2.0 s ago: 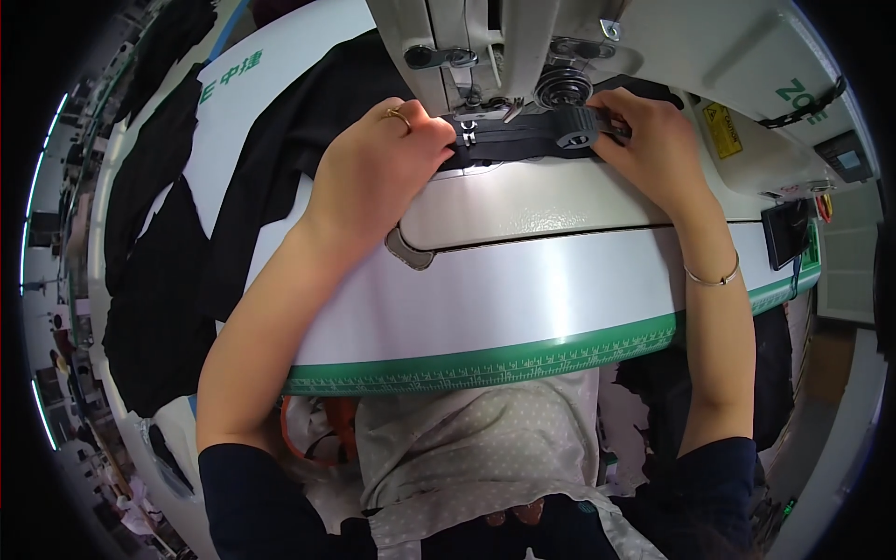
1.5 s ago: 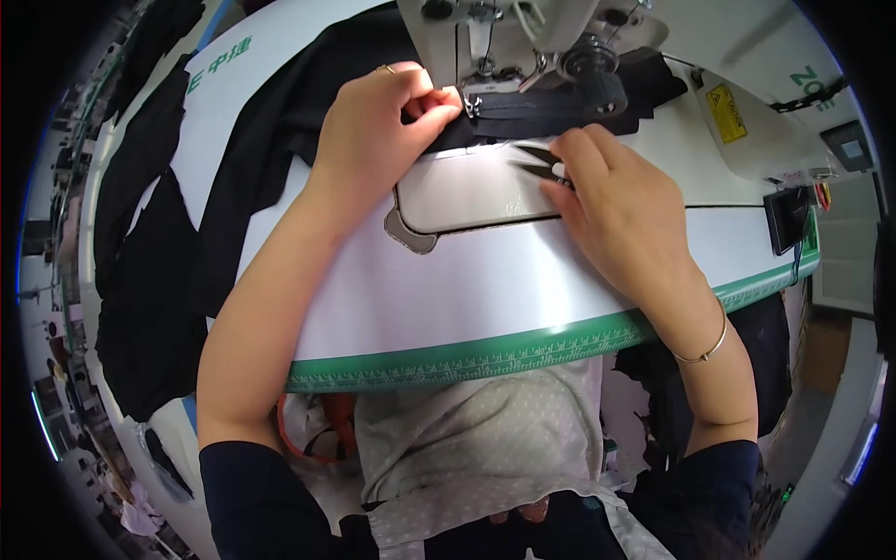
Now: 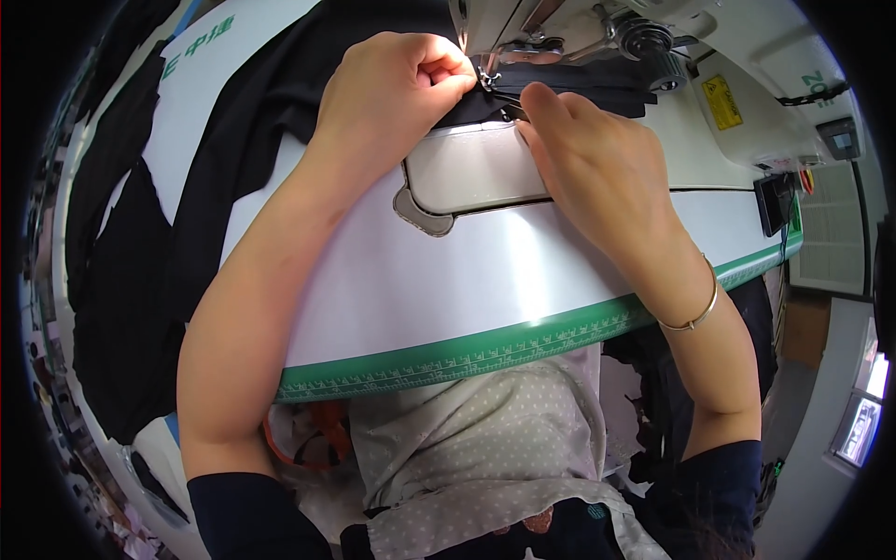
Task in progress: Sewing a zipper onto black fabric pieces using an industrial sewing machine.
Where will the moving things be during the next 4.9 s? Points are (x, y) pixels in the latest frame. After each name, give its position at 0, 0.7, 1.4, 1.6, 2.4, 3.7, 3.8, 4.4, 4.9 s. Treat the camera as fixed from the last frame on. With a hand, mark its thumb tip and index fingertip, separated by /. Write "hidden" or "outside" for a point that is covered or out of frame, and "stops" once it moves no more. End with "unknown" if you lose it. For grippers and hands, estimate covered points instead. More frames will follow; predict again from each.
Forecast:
black fabric piece with zipper: (287, 77) (277, 91) (276, 90) (274, 90) (353, 53) (321, 104) (330, 105) (289, 79) (285, 76)
teal and orange thread snips: (515, 104) (518, 101) (511, 96) (533, 109) (702, 160) stops
left hand: (459, 83)/(453, 83) (458, 80)/(418, 89) (457, 82)/(456, 84) (453, 86)/(439, 74) (399, 96)/(391, 33) (278, 146)/(328, 75) (299, 150)/(346, 71) (383, 133)/(430, 103) (380, 128)/(437, 107)
right hand: (526, 130)/(536, 108) (526, 124)/(540, 107) (538, 122)/(536, 107) (555, 126)/(563, 113) (518, 55)/(526, 52) (590, 76)/(594, 86) (589, 78)/(592, 87) (547, 131)/(536, 117) (532, 155)/(516, 122)

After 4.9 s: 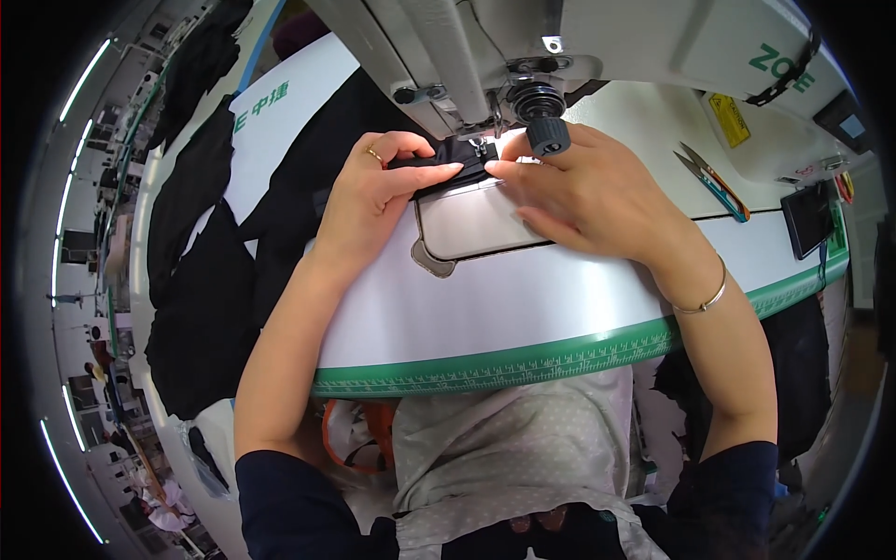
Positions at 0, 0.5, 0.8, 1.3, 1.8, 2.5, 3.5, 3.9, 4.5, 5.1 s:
black fabric piece with zipper: (329, 154) (342, 157) (343, 160) (342, 162) (343, 157) (344, 159) (334, 151) (336, 147) (326, 269) (310, 295)
left hand: (412, 185)/(453, 167) (466, 225)/(475, 168) (463, 224)/(473, 173) (463, 221)/(477, 172) (454, 202)/(471, 171) (452, 220)/(474, 178) (446, 194)/(467, 154) (410, 175)/(390, 119) (360, 327)/(326, 275) (281, 366)/(270, 358)
right hand: (529, 203)/(513, 176) (529, 207)/(508, 176) (530, 207)/(506, 174) (530, 205)/(510, 178) (531, 206)/(515, 176) (539, 198)/(515, 172) (529, 187)/(521, 164) (563, 148)/(569, 139) (593, 133)/(596, 131) (424, 264)/(396, 223)

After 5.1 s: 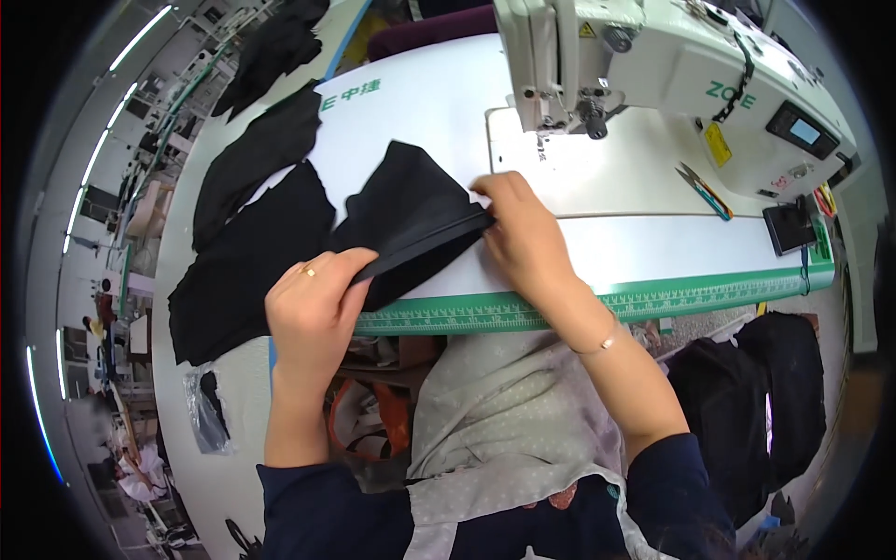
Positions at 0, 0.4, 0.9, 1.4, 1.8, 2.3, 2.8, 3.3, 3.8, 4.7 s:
black fabric piece with zipper: (406, 224) (481, 464) (502, 316) (484, 317) (472, 317) (485, 329) (497, 332) (524, 362) (535, 376) (490, 417)
left hand: (365, 276)/(365, 261) (346, 400)/(358, 389) (396, 279)/(396, 279) (386, 244)/(395, 272) (400, 261)/(418, 287) (431, 310)/(430, 304) (446, 296)/(442, 295) (501, 346)/(493, 337) (504, 365)/(489, 358) (401, 369)/(400, 357)
right hand: (491, 226)/(479, 188) (686, 335)/(618, 288) (578, 259)/(582, 273) (588, 269)/(609, 289) (609, 241)/(620, 283) (604, 247)/(624, 288) (555, 294)/(554, 278) (512, 351)/(530, 332) (529, 365)/(555, 355) (555, 387)/(547, 372)

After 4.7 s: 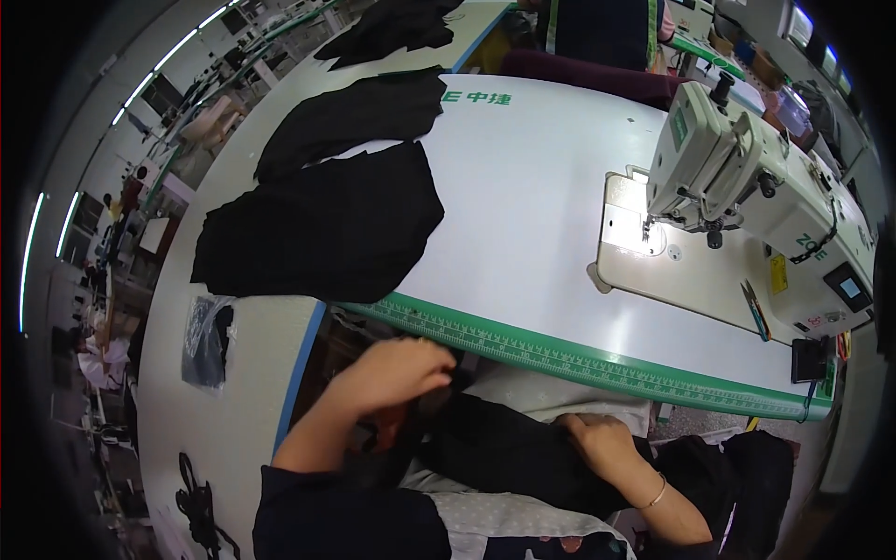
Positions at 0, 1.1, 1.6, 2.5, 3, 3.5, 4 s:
black fabric piece with zipper: (518, 451) (556, 442) (556, 442) (556, 442) (556, 442) (567, 460) (539, 461)
teal and orange thread snips: (756, 311) (756, 311) (756, 311) (756, 311) (774, 332) (787, 350) (786, 362)
black mesh fabric panel: (322, 228) (436, 235) (695, 492) (619, 325) (663, 322) (662, 343) (662, 343)
left hand: (446, 380)/(445, 367) (544, 401)/(582, 383) (546, 491)/(547, 470) (526, 318)/(553, 274) (576, 307)/(605, 261) (522, 424)/(535, 418) (517, 420)/(518, 411)
right hand: (572, 440)/(569, 424) (555, 428)/(603, 333) (835, 428)/(842, 403) (628, 329)/(638, 287) (726, 307)/(736, 278) (782, 350)/(788, 335) (577, 428)/(586, 416)

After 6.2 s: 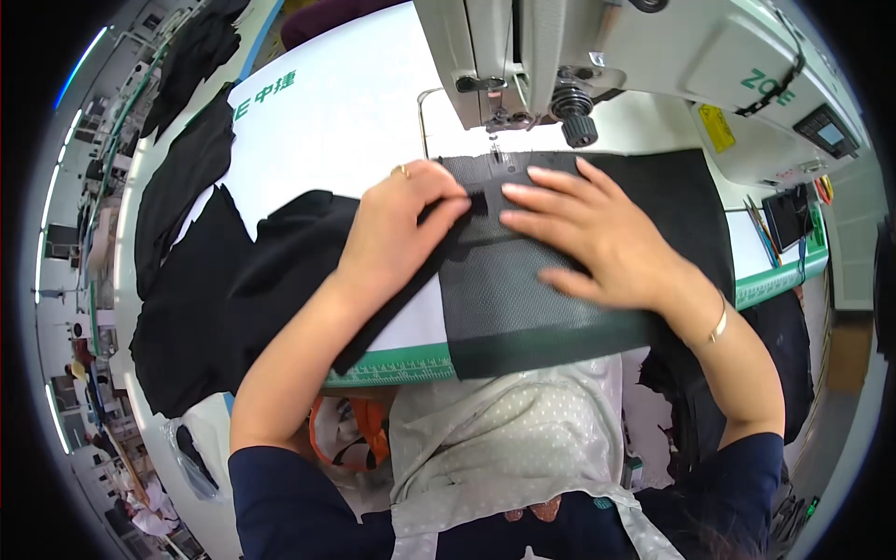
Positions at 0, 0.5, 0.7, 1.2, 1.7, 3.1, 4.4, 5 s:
black fabric piece with zipper: (315, 266) (354, 266) (365, 300) (366, 296) (367, 300) (366, 293) (333, 269) (336, 268)
left hand: (460, 205)/(453, 197) (433, 176)/(438, 180) (463, 193)/(452, 189) (457, 191)/(443, 189) (449, 195)/(440, 191) (451, 187)/(437, 192) (456, 273)/(469, 202) (449, 269)/(473, 197)
right hand: (545, 270)/(514, 216) (516, 280)/(492, 215) (522, 278)/(501, 214) (527, 276)/(505, 216) (519, 274)/(494, 204) (512, 286)/(489, 201) (521, 285)/(497, 199) (529, 280)/(506, 210)

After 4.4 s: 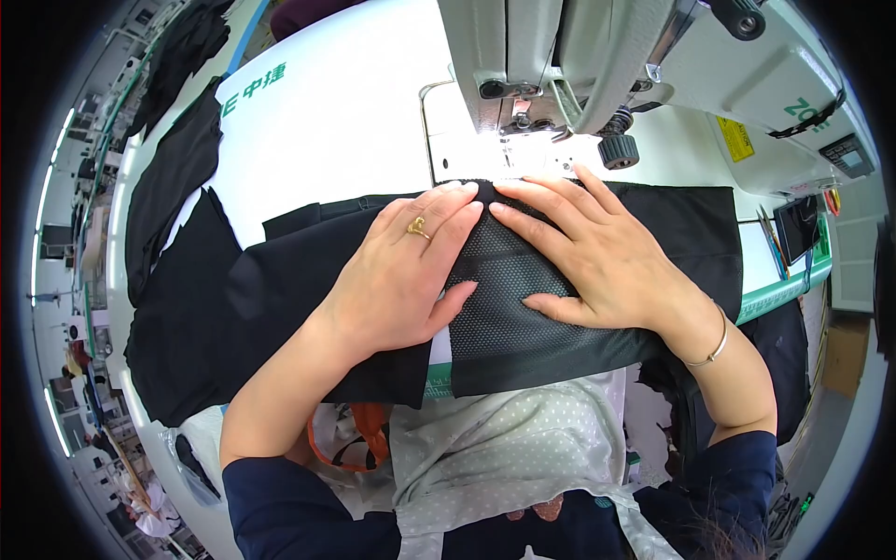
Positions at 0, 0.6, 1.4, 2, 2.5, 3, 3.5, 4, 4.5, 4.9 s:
black fabric piece with zipper: (329, 280) (333, 280) (331, 280) (330, 280) (340, 258) (339, 257) (338, 261) (337, 254) (334, 253) (330, 258)
black mesh fabric panel: (588, 280) (592, 280) (594, 280) (593, 279) (606, 265) (606, 259) (607, 258) (605, 253) (607, 244) (606, 242)
left hand: (462, 284)/(477, 210) (454, 279)/(481, 203) (457, 278)/(485, 209) (454, 276)/(483, 213) (481, 241)/(506, 185) (480, 234)/(503, 181) (479, 227)/(496, 185) (464, 212)/(492, 174) (462, 203)/(492, 163) (465, 205)/(493, 167)
right hand: (530, 297)/(507, 206) (540, 292)/(517, 219) (542, 282)/(518, 223) (539, 280)/(514, 205) (559, 247)/(536, 179) (558, 238)/(534, 173) (559, 234)/(534, 171) (556, 221)/(536, 170) (560, 203)/(526, 148) (562, 200)/(529, 153)

